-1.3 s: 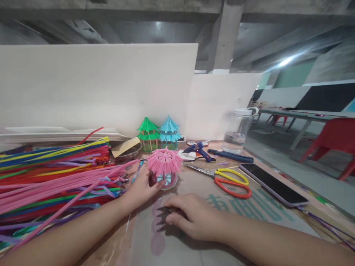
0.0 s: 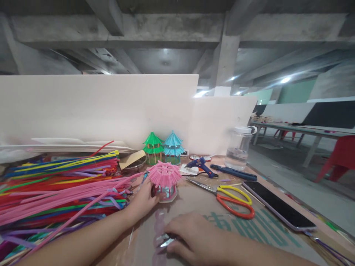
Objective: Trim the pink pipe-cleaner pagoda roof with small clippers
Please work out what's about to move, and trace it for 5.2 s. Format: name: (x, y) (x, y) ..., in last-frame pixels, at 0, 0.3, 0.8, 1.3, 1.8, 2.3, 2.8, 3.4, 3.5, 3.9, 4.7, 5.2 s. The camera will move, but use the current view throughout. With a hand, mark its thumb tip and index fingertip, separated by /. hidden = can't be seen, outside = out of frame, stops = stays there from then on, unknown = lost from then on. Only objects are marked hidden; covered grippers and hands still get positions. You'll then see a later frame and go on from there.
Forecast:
small metal clippers: (167, 240) (167, 241) (167, 239) (167, 239) (168, 239) (168, 240) (179, 203) (183, 196) stops
left hand: (165, 191)/(163, 182) (162, 188)/(161, 180) (169, 195)/(167, 183) (167, 192)/(165, 178) (170, 195)/(169, 180) (169, 192)/(168, 184) (169, 192)/(168, 189) (172, 195)/(170, 182) (172, 194)/(170, 182) (174, 195)/(172, 185) (176, 195)/(173, 186) (175, 196)/(172, 191)
right hand: (165, 251)/(162, 244) (166, 251)/(162, 242) (165, 249)/(158, 237) (166, 249)/(159, 237) (166, 249)/(158, 239) (166, 249)/(158, 241) (176, 208)/(171, 209) (182, 194)/(184, 210) (182, 194)/(185, 211) (182, 195)/(186, 210) (181, 194)/(185, 205) (181, 194)/(184, 204)

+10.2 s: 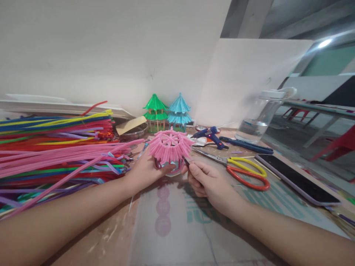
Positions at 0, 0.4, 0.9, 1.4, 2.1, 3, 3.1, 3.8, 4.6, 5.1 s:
small metal clippers: (186, 163) (186, 162) (186, 163) (169, 209) (167, 211) (167, 209) (168, 209) (185, 166) stops
left hand: (177, 162)/(172, 155) (176, 162)/(172, 156) (178, 162)/(174, 152) (168, 164)/(162, 156) (165, 163)/(160, 162) unknown
right hand: (185, 163)/(186, 175) (186, 163)/(184, 175) (186, 162)/(186, 175) (169, 213)/(166, 209) (167, 219)/(159, 207) (167, 218)/(161, 207) (167, 217)/(159, 206) (181, 167)/(182, 177) (181, 168)/(185, 177) (183, 166)/(189, 177)

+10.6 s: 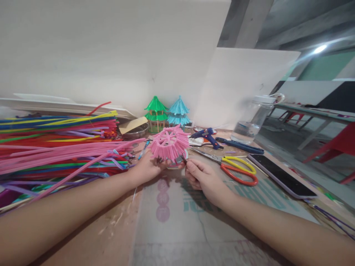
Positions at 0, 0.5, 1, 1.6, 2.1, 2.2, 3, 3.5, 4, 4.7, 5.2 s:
left hand: (172, 159)/(172, 154) (171, 159)/(173, 158) (170, 160)/(171, 160) (170, 160)/(171, 159) (171, 159)/(171, 160) (171, 159)/(171, 160) (177, 160)/(174, 152) (178, 162)/(178, 155) stops
right hand: (183, 161)/(183, 171) (184, 161)/(185, 172) (184, 162)/(185, 172) (183, 162)/(184, 171) (184, 162)/(184, 172) (184, 162)/(184, 172) (186, 160)/(187, 171) (186, 159)/(191, 171) stops

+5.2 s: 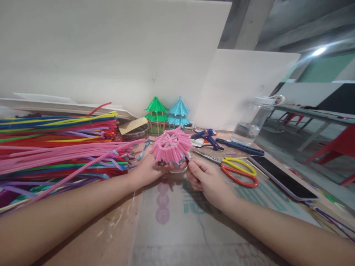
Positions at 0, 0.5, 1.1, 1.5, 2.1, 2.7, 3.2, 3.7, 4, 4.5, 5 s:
small metal clippers: (187, 159) (189, 159) (187, 162) (185, 164) (198, 162) (197, 163) (190, 159) (185, 163) (186, 162) stops
right hand: (187, 160)/(192, 173) (189, 158)/(188, 171) (188, 161)/(185, 171) (185, 162)/(181, 173) (183, 164)/(192, 173) (182, 164)/(190, 172) (189, 161)/(185, 170) (183, 164)/(180, 173) (184, 163)/(184, 174) stops

